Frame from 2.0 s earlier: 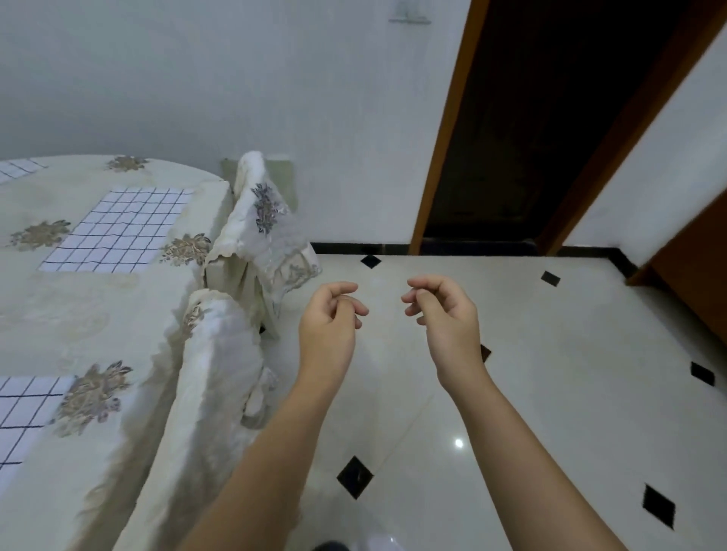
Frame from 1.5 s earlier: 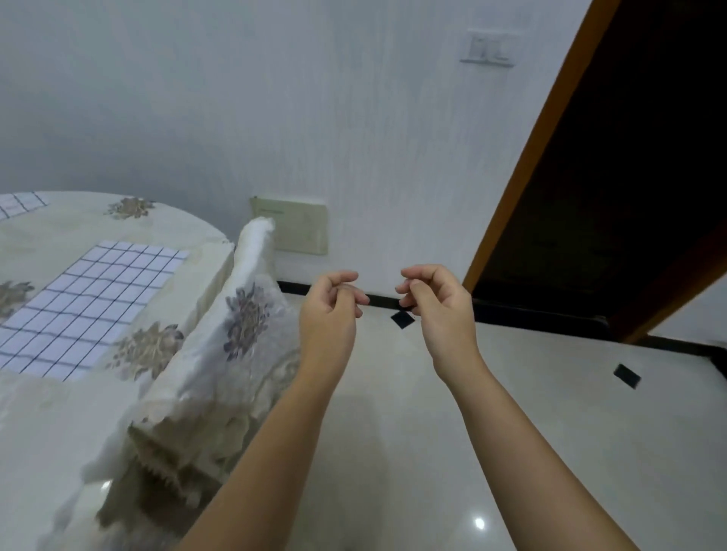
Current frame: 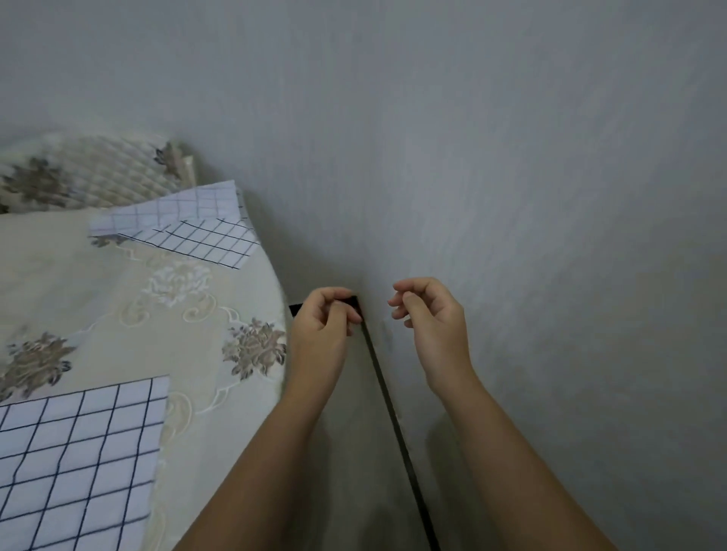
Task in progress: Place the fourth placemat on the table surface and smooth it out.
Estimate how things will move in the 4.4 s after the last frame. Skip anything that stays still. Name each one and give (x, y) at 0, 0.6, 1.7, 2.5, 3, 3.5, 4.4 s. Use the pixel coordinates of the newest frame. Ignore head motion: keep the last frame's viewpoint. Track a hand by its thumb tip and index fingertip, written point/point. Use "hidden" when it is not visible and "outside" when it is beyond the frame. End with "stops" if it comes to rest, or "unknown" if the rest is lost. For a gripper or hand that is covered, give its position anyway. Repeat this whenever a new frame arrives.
white placemat with black grid: (191, 225) (191, 225) (210, 234) (208, 218) (205, 210) (152, 183) (8, 152)
left hand: (337, 304)/(352, 294) (238, 216)/(244, 207) (212, 237)/(201, 223) (190, 201)/(191, 207) (146, 163)/(141, 166) outside outside
right hand: (403, 292)/(394, 287) (277, 191)/(269, 185) (211, 225)/(203, 213) (208, 196)/(197, 194) (167, 138)/(162, 140) (98, 28)/(96, 40) outside

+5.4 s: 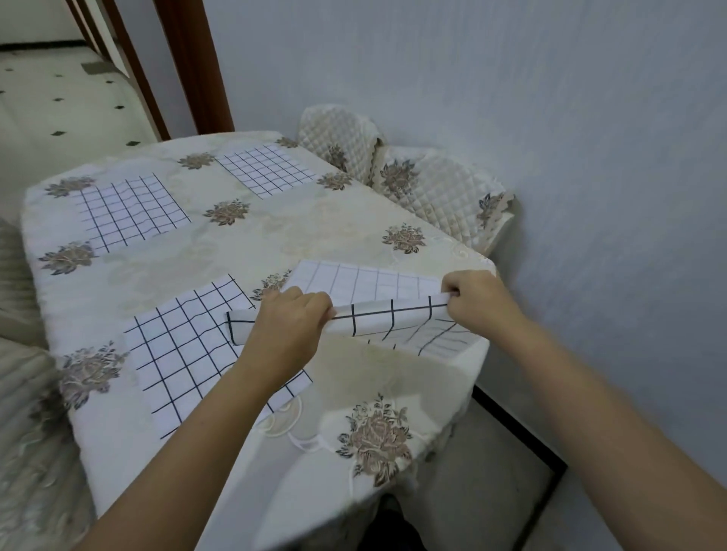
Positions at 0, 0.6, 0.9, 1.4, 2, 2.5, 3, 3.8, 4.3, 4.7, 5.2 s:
white placemat with black grid: (366, 309) (380, 361) (371, 376) (374, 369) (371, 369) (369, 368) (371, 371) (369, 369) (370, 368) (378, 330) (454, 265)
left hand: (327, 302)/(316, 318) (332, 308)/(335, 308) (315, 345)/(327, 330) (380, 364)/(375, 349) (335, 393)/(327, 372) (315, 357)/(303, 333) (323, 338)/(315, 318) (370, 442)/(358, 413) (357, 418)/(367, 403) (364, 332)/(360, 340) (471, 230)/(465, 236)
right hand: (462, 294)/(448, 300) (439, 294)/(431, 294) (428, 320)/(421, 315) (388, 357)/(382, 345) (430, 380)/(438, 367) (412, 343)/(418, 323) (397, 328)/(399, 313) (410, 415)/(410, 377) (429, 439)/(412, 410) (426, 325)/(418, 318) (459, 206)/(449, 210)

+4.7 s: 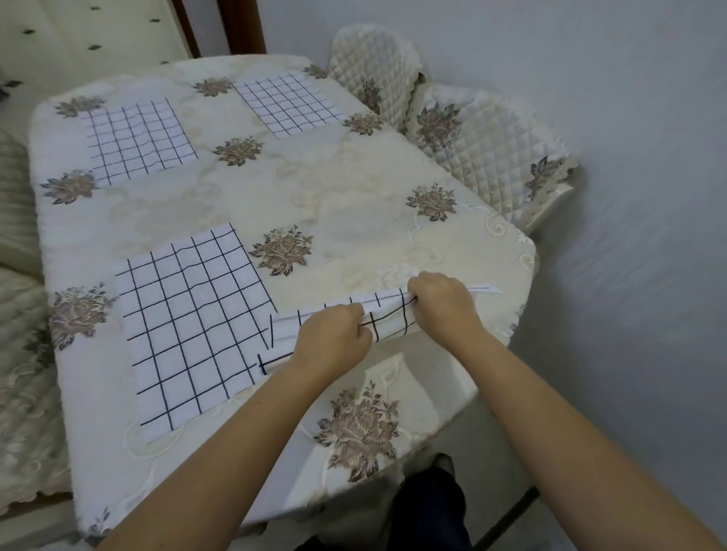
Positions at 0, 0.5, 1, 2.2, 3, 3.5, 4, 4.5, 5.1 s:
white placemat with black grid: (375, 318) (460, 267) (478, 204) (395, 236) (396, 243) (400, 251) (396, 243) (393, 234) (392, 226)
left hand: (357, 319)/(349, 330) (513, 209)/(503, 217) (462, 159)/(469, 160) (360, 249)/(365, 259) (355, 222)/(349, 224) (336, 209)/(317, 192) (362, 225)/(341, 217) (400, 263)/(379, 255) (417, 291)/(373, 272)
right hand: (436, 318)/(426, 309) (505, 175)/(490, 178) (449, 133)/(441, 130) (378, 228)/(376, 206) (361, 207)/(356, 195) (389, 186)/(389, 169) (393, 214)/(392, 201) (406, 255)/(403, 239) (451, 257)/(450, 236)

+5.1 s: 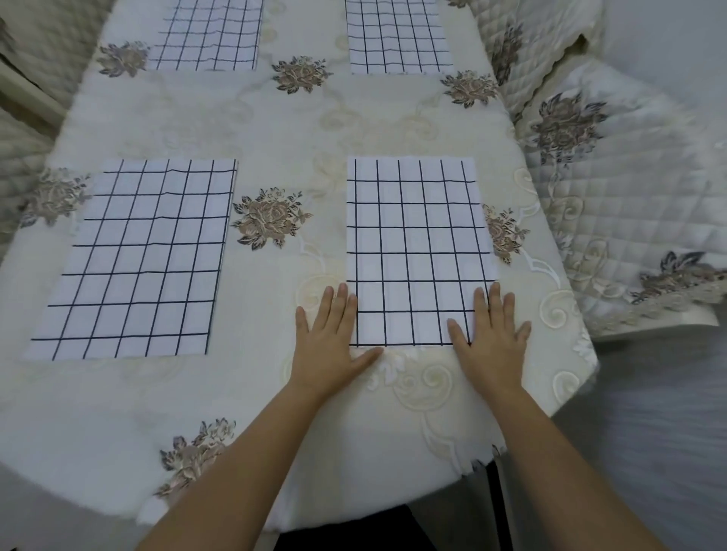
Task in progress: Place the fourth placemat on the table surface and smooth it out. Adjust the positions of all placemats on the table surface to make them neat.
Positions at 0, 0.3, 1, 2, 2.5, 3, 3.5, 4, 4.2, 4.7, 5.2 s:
left hand: (378, 345)/(349, 290) (378, 345)/(349, 292) (182, 309)/(166, 276) (122, 319)/(120, 294) (40, 293)/(57, 278) outside outside outside outside outside outside
right hand: (453, 322)/(480, 289) (457, 324)/(482, 292) (227, 312)/(260, 268) (192, 322)/(224, 284) (110, 291)/(153, 269) outside outside outside outside outside outside

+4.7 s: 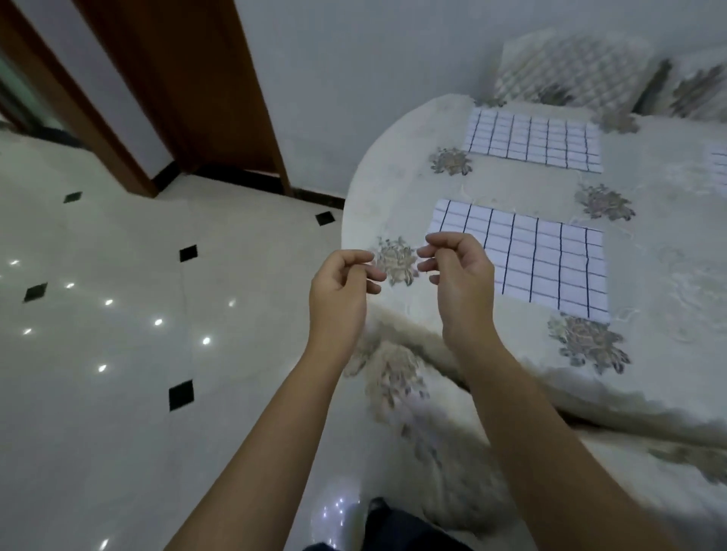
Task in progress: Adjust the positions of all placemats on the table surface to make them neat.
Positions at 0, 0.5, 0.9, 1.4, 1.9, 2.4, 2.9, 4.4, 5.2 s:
left hand: (356, 266)/(374, 254) (376, 155)/(387, 152) (448, 165)/(454, 169) (486, 208)/(497, 214) (473, 218)/(499, 225) (471, 216)/(498, 223) (469, 222)/(490, 230) (488, 117)/(507, 127) (513, 134)/(531, 140)
right hand: (441, 252)/(428, 238) (433, 166)/(426, 147) (485, 195)/(487, 185) (492, 240)/(508, 252) (470, 240)/(498, 272) (469, 240)/(497, 267) (469, 244)/(496, 272) (482, 129)/(505, 149) (515, 143)/(537, 157)

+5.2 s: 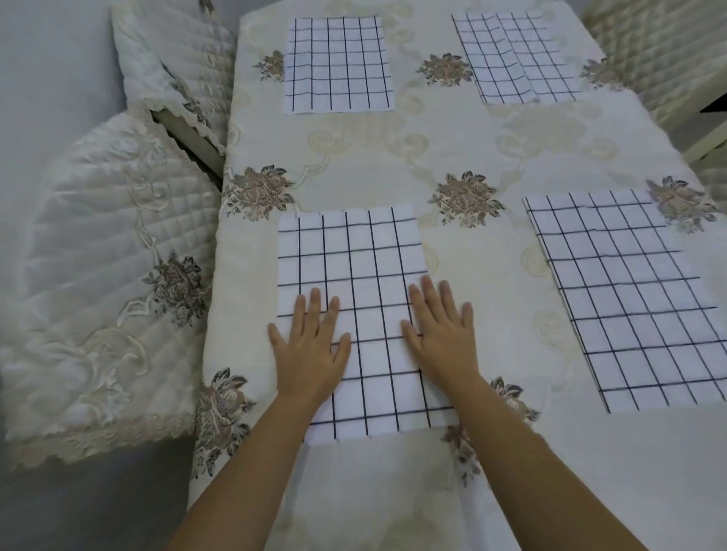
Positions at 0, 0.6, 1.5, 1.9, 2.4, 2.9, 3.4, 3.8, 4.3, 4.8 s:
left hand: (344, 334)/(332, 304) (356, 266)/(350, 241) (359, 243)/(352, 216) (326, 256)/(309, 230) (296, 318)/(280, 288) (329, 368)/(313, 330) (466, 362)/(457, 325) (641, 364)/(597, 333) (624, 368)/(582, 337) (626, 372)/(583, 340)
right hand: (405, 321)/(413, 283) (388, 252)/(392, 223) (367, 235)/(365, 212) (415, 241)/(421, 221) (429, 293)/(435, 266) (421, 366)/(430, 333) (521, 344)/(509, 323) (685, 336)/(670, 317) outside/(723, 318) outside/(725, 316)

